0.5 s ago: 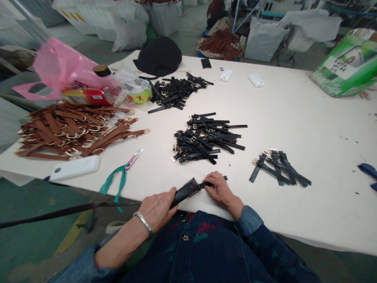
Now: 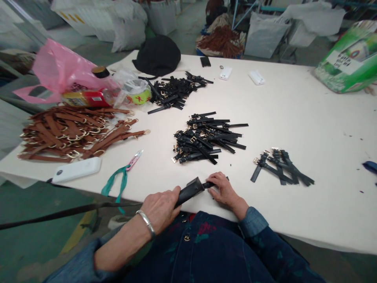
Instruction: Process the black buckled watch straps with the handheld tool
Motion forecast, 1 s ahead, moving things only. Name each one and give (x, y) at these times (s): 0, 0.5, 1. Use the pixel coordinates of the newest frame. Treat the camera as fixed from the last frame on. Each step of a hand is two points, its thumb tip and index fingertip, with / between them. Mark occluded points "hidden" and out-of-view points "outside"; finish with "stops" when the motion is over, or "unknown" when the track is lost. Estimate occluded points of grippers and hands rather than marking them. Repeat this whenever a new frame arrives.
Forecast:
black corded handheld tool: (188, 191) (181, 183) (182, 197)
black buckled watch strap: (211, 184) (208, 185) (208, 193)
left hand: (178, 204)/(177, 198) (176, 196)/(173, 189) (172, 210)/(169, 204)
right hand: (210, 189)/(206, 182) (209, 188)/(207, 184) (210, 196)/(210, 195)

